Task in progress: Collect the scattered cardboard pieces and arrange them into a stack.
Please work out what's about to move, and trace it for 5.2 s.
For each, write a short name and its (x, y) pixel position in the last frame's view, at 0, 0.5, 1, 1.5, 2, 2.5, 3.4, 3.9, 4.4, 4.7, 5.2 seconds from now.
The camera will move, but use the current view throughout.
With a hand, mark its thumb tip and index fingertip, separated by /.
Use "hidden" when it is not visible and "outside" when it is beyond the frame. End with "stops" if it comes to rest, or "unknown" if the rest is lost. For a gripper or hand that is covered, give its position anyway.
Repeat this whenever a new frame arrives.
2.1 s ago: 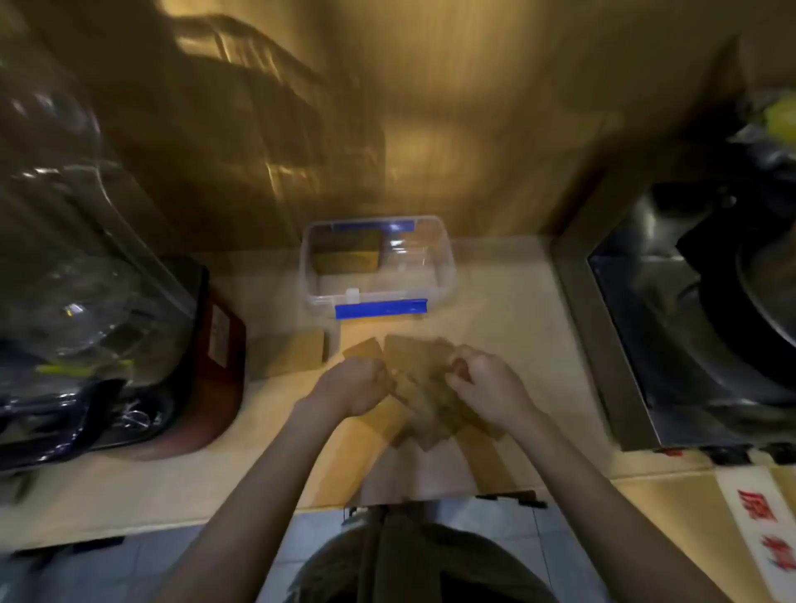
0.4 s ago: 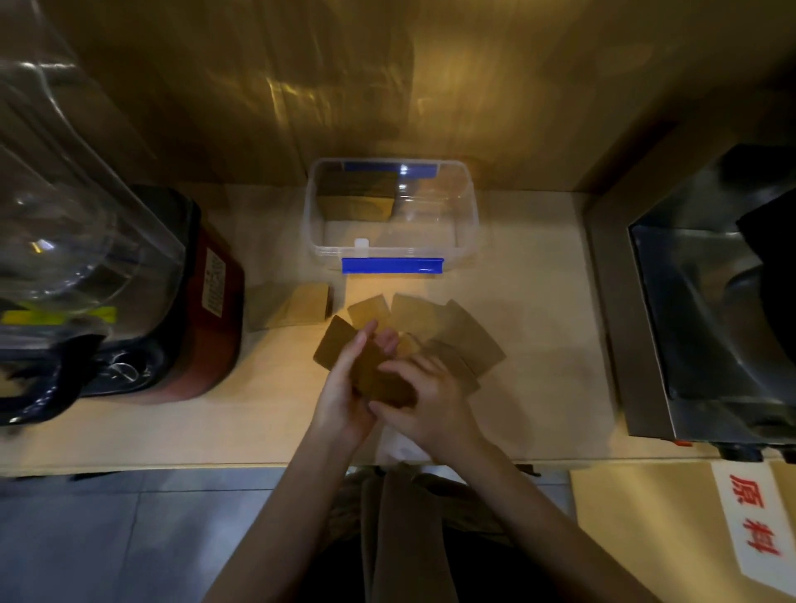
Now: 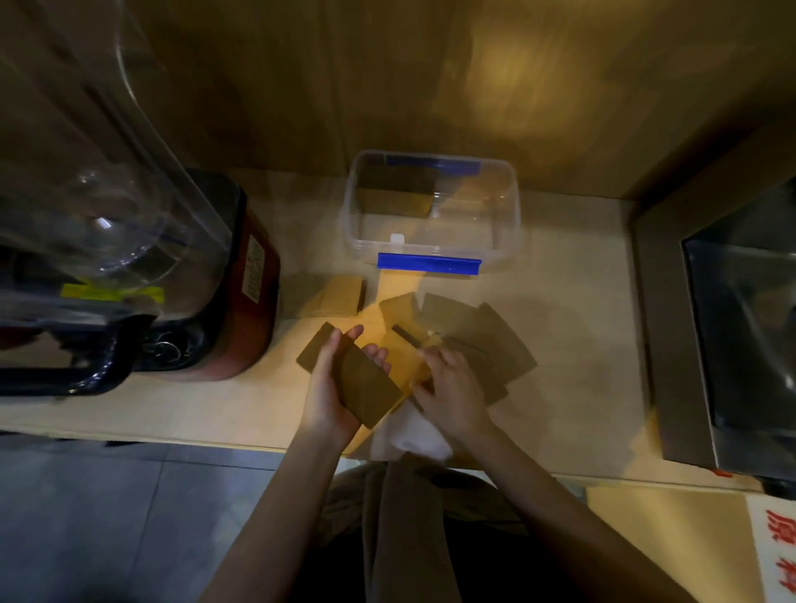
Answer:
stack of brown cardboard sleeves: (352, 375) (348, 364) (356, 357) (365, 364) (362, 376) (374, 369) (381, 405) (382, 397) (368, 369) (365, 376) (357, 376)
brown cardboard sleeve: (453, 318) (453, 318) (452, 316) (455, 309) (450, 312) (381, 367) hidden hidden hidden hidden hidden
brown cardboard sleeve: (423, 346) (416, 352) (452, 383) (452, 383) (452, 383) (448, 380) (442, 376) (424, 349) (376, 369) hidden hidden
left hand: (344, 330)/(368, 330) (334, 318)/(359, 325) (347, 309)/(376, 316) (361, 319)/(387, 323) (356, 329)/(383, 333) (361, 334)/(393, 330) (372, 357)/(398, 358) (366, 352)/(398, 352) (360, 337)/(384, 336) (360, 339)/(375, 338) (349, 338)/(370, 338)
right hand: (412, 379)/(417, 350) (419, 372)/(423, 330) (466, 347)/(471, 305) (466, 342)/(475, 301) (456, 344)/(471, 301) (369, 412)/(385, 371) (433, 401)/(454, 367) (418, 388)/(433, 359) (362, 404)/(375, 369) (411, 338)/(409, 340) (387, 348)/(409, 322)

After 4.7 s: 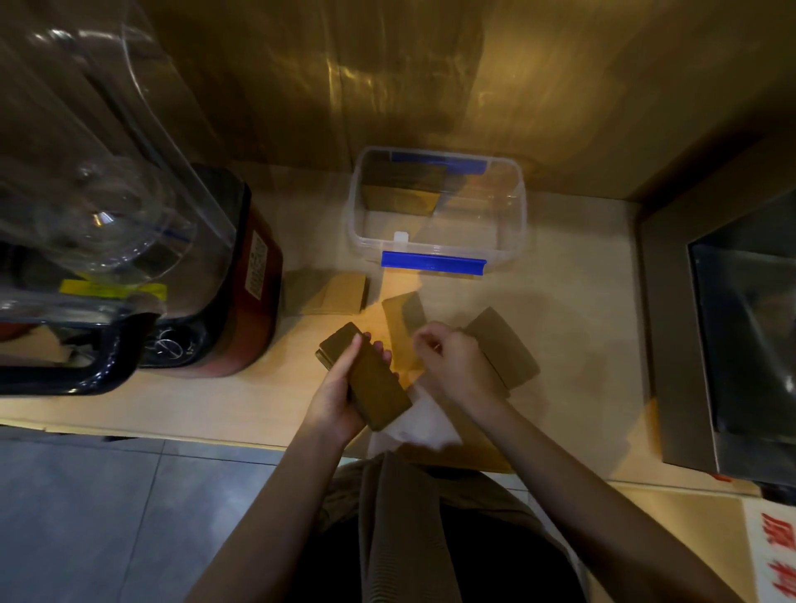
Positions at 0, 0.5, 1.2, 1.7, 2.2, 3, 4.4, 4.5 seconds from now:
stack of brown cardboard sleeves: (368, 377) (361, 376) (377, 386) (384, 392) (383, 394) (396, 363) (409, 381) (411, 367)
brown cardboard sleeve: (404, 322) (403, 317) (454, 349) (457, 366) (447, 365) (399, 356) hidden hidden
brown cardboard sleeve: (476, 374) (476, 374) (469, 364) (472, 376) (464, 366) (423, 374) hidden hidden
brown cardboard sleeve: (502, 347) (502, 347) (502, 347) (502, 347) (502, 347) (502, 347) (426, 338) (416, 352)
left hand: (365, 339)/(379, 338) (353, 337)/(373, 338) (377, 347)/(392, 348) (387, 354)/(401, 355) (382, 353)/(398, 354) (398, 344)/(420, 334) (395, 335)/(435, 334) (396, 336)/(436, 334)
right hand: (415, 339)/(413, 340) (389, 348)/(412, 321) (451, 381)/(471, 348) (454, 400)/(472, 367) (439, 396)/(466, 357) (386, 396)/(406, 356) (426, 372)/(436, 351) (415, 391)/(427, 363)

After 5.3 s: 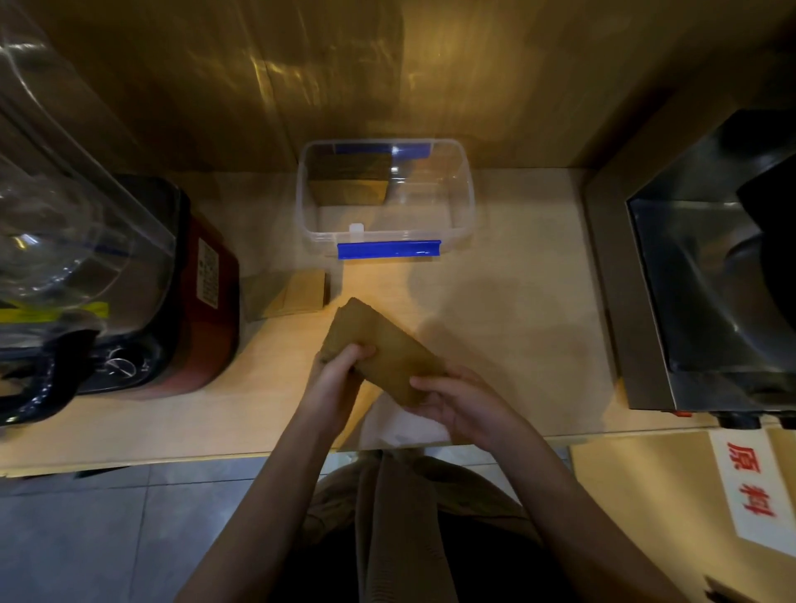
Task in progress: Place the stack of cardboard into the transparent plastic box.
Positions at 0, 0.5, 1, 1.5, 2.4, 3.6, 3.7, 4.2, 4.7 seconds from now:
stack of brown cardboard sleeves: (383, 353) (402, 345) (398, 341) (399, 341) (292, 294) (294, 300) (298, 302) (362, 326) (385, 339)
small stack of cardboard sleeves: (286, 293) (286, 293) (286, 293) (286, 293) (286, 293) (291, 285) (295, 287) (357, 308) hidden
left hand: (372, 349)/(373, 319) (380, 355)/(357, 318) (380, 347)/(354, 318) (371, 351)/(361, 328) (271, 297)/(237, 300) (274, 311)/(246, 311) (280, 314)/(250, 312) (347, 350)/(322, 318) (377, 361)/(346, 313)
right hand: (407, 383)/(402, 361) (423, 357)/(430, 330) (421, 351)/(439, 319) (425, 348)/(432, 322) (315, 278)/(315, 281) (310, 291)/(310, 293) (317, 296)/(315, 297) (386, 345)/(386, 300) (401, 358)/(416, 311)

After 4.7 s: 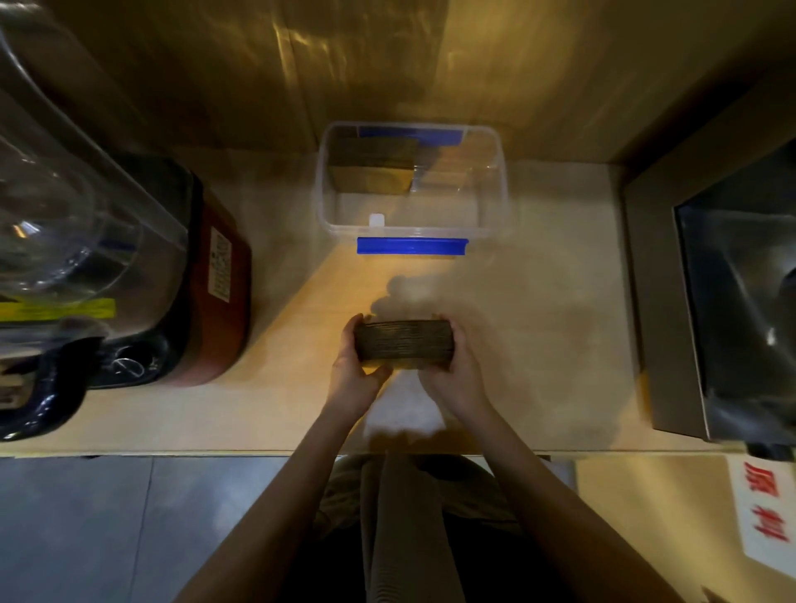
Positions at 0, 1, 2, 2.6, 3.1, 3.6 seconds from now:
stack of brown cardboard sleeves: (403, 342) (392, 336) (380, 182) stops
left hand: (394, 366)/(363, 312) (369, 362)/(355, 325) (354, 194)/(344, 150) (344, 203)/(338, 156) (355, 210)/(336, 158) (360, 203)/(335, 148)
right hand: (419, 363)/(437, 314) (417, 354)/(416, 318) (407, 200)/(414, 169) (396, 215)/(401, 187) (420, 159)/(409, 170) (415, 152)/(406, 166)

